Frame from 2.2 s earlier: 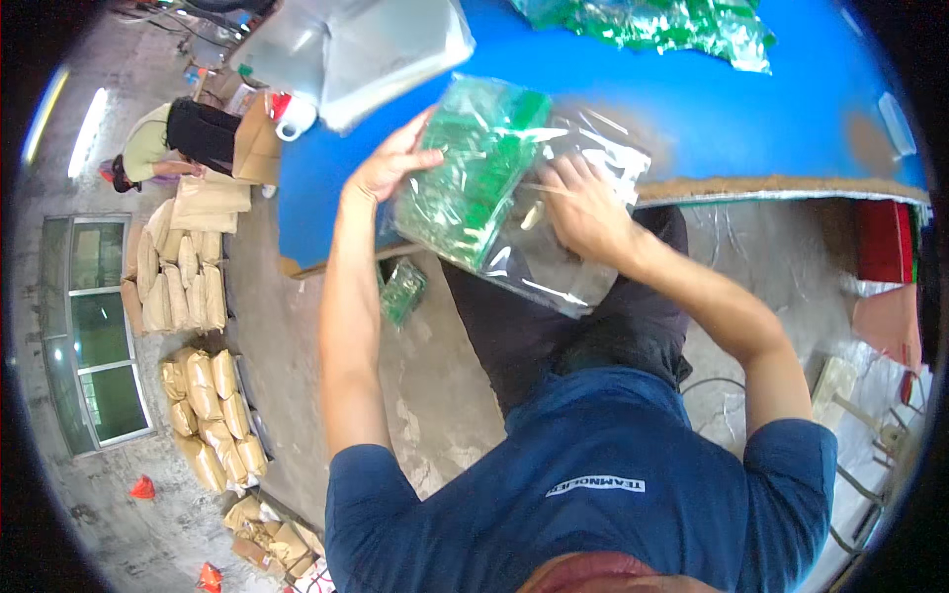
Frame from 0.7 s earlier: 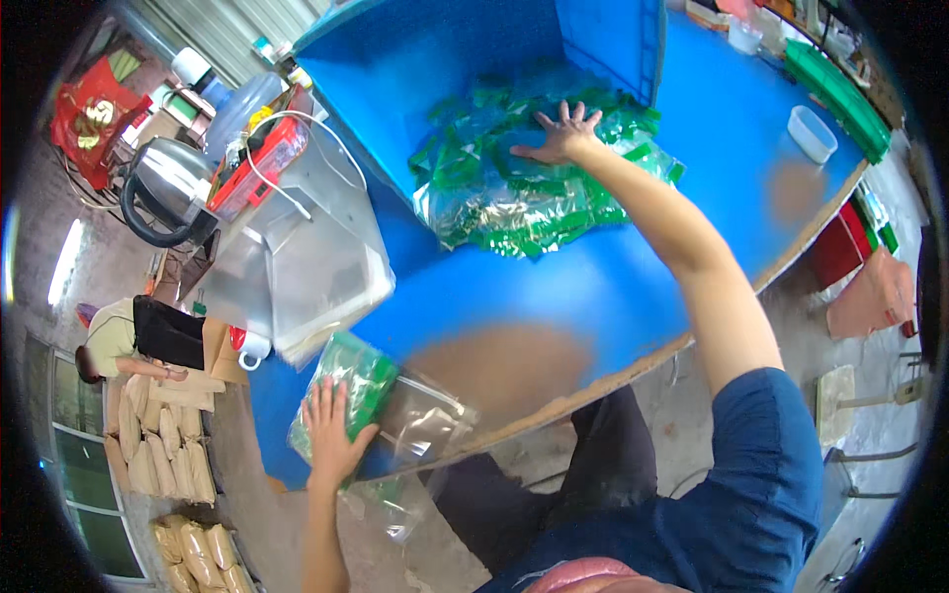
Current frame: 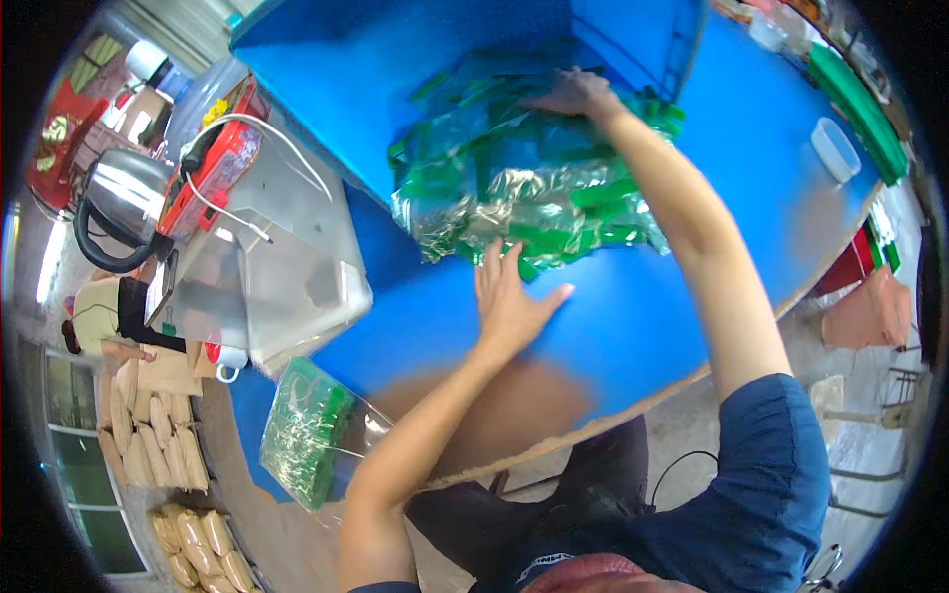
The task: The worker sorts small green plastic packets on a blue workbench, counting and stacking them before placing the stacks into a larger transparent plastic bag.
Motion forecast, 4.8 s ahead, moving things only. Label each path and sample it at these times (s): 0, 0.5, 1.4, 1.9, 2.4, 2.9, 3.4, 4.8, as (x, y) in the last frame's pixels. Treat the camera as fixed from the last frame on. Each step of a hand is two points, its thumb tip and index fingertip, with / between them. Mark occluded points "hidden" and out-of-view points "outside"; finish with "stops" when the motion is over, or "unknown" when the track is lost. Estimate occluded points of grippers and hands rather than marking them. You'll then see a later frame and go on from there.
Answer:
pile of loose green plastic packets: (526, 170) (555, 222) (489, 370) (539, 255) (514, 334) (501, 433) stops
left hand: (567, 294)/(513, 238) (529, 428)/(514, 406) (535, 498)/(534, 484) (547, 504)/(547, 488) (538, 493)/(538, 478) (486, 469)/(490, 451) (474, 479)/(469, 461) (471, 490)/(467, 465)
right hand: (525, 103)/(556, 72) (516, 202)/(567, 148) (512, 350)/(479, 276) (428, 260)/(462, 211) (470, 348)/(482, 294) (511, 499)/(490, 460) (502, 412)/(491, 372) (529, 452)/(493, 427)

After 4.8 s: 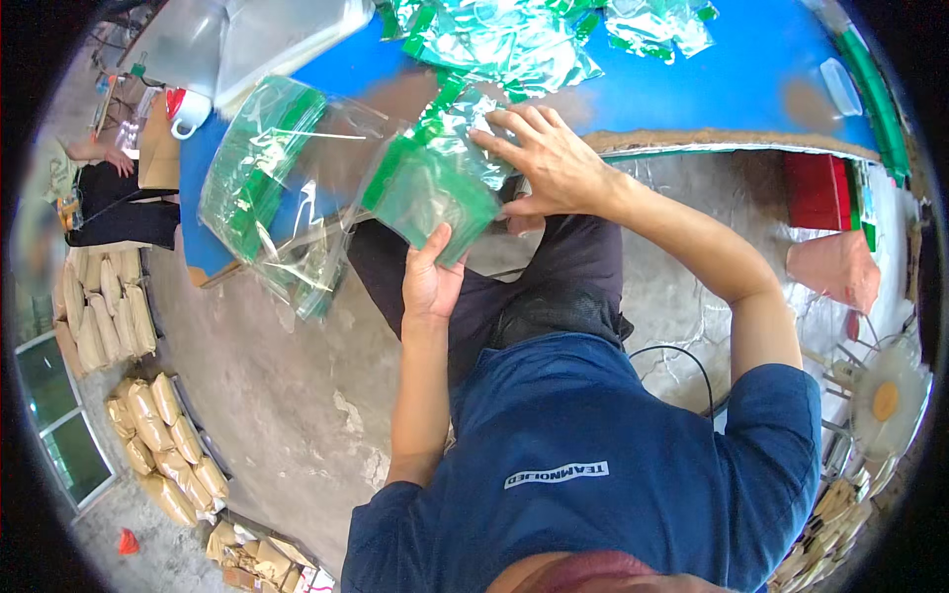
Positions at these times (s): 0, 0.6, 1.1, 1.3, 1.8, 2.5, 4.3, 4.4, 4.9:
left hand: (439, 228)/(434, 204) (470, 221)/(460, 198) (441, 216)/(433, 192) (456, 224)/(448, 193) (447, 225)/(441, 198) (458, 228)/(452, 196) (449, 246)/(437, 204) (447, 235)/(437, 198) (446, 236)/(441, 200)
right hand: (512, 181)/(478, 134) (476, 226)/(469, 187) (465, 138)/(454, 121) (487, 58)/(483, 13) (500, 235)/(462, 161) (490, 86)/(478, 46) (485, 154)/(476, 127) (471, 153)/(471, 158) (519, 158)/(499, 124)

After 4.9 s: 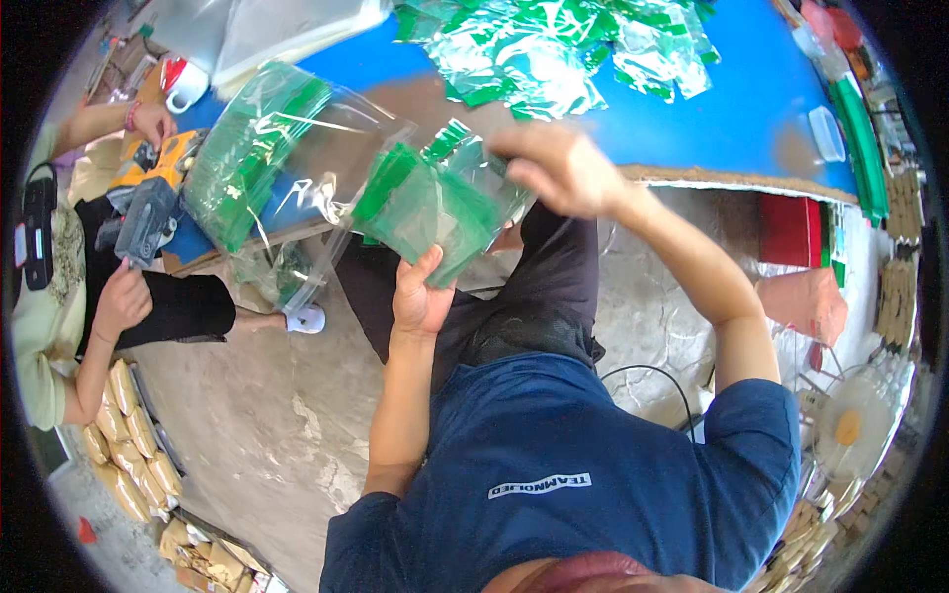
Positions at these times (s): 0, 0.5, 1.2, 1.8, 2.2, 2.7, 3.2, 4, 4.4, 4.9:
stack of green-edged plastic packets: (430, 212) (433, 204) (425, 206) (427, 217) (447, 197) (428, 229) (433, 206) (441, 228) (423, 229) (438, 207)
left hand: (435, 250)/(430, 213) (438, 250)/(436, 211) (443, 245)/(435, 208) (448, 268)/(443, 221) (459, 239)/(455, 204) (432, 277)/(432, 232) (443, 251)/(442, 211) (458, 264)/(453, 230) (424, 276)/(424, 232) (439, 252)/(436, 213)
right hand: (516, 180)/(499, 144) (499, 130)/(484, 111) (498, 174)/(470, 157) (500, 161)/(493, 126) (507, 152)/(507, 142) (530, 167)/(538, 109) (530, 109)/(539, 82) (504, 242)/(476, 240) (494, 148)/(491, 97) (538, 62)/(559, 23)

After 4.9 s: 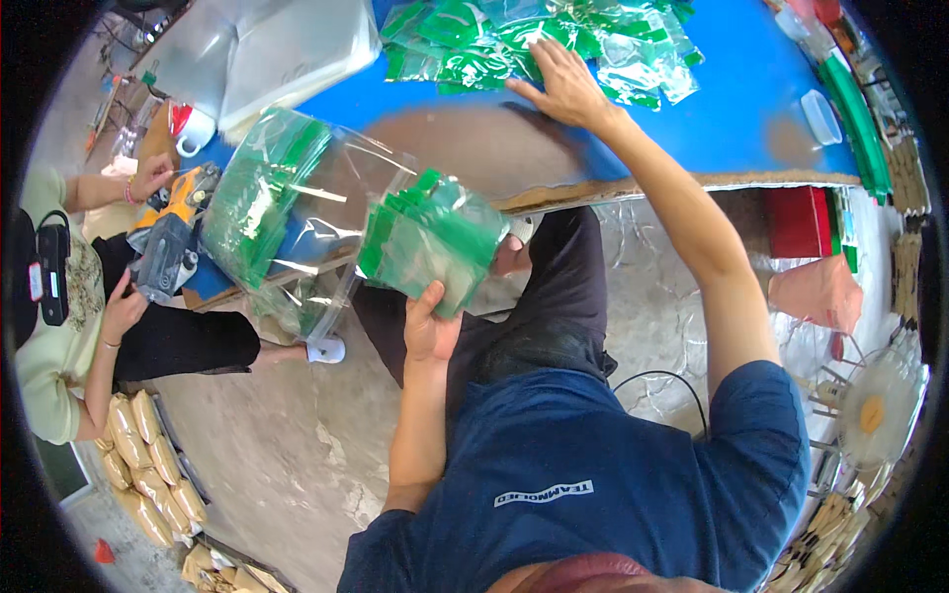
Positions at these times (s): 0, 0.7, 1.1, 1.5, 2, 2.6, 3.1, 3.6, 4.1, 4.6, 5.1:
stack of green-edged plastic packets: (433, 242) (443, 261) (428, 246) (428, 264) (433, 260) (422, 264) (425, 267) (425, 249) (430, 243) (412, 254) (418, 275)
left hand: (437, 286)/(432, 247) (448, 313)/(446, 267) (437, 292)/(439, 252) (436, 307)/(437, 265) (441, 305)/(441, 262) (423, 312)/(421, 271) (423, 322)/(430, 283) (435, 296)/(435, 251) (430, 292)/(439, 250) (412, 308)/(422, 265) (417, 336)/(414, 285)
right hand: (513, 87)/(528, 45) (572, 132)/(564, 119) (503, 219)/(498, 219) (494, 240)/(494, 243) (502, 236)/(502, 240) (481, 206)/(476, 212) (460, 96)/(440, 83) (426, 149)/(434, 157) (419, 76)/(433, 66) (476, 201)/(454, 172) (505, 225)/(469, 187)

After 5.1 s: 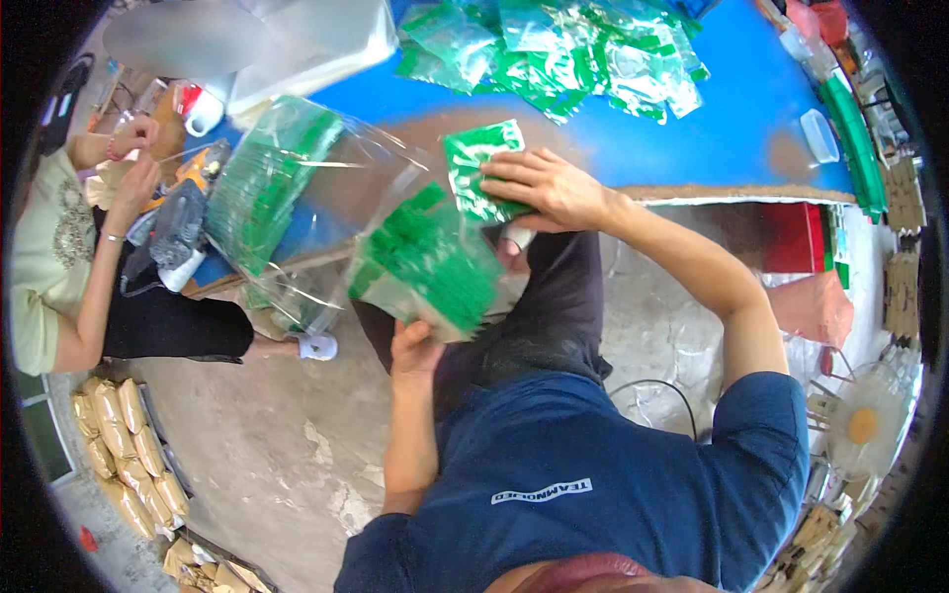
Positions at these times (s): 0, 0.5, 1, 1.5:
stack of green-edged plastic packets: (427, 267) (473, 231) (443, 253) (449, 241)
left hand: (422, 328)/(422, 277) (448, 298)/(461, 250) (435, 290)/(464, 249) (430, 295)/(451, 252)
right hand: (518, 223)/(486, 183) (508, 62)/(543, 55) (570, 131)/(573, 109) (528, 137)/(528, 97)

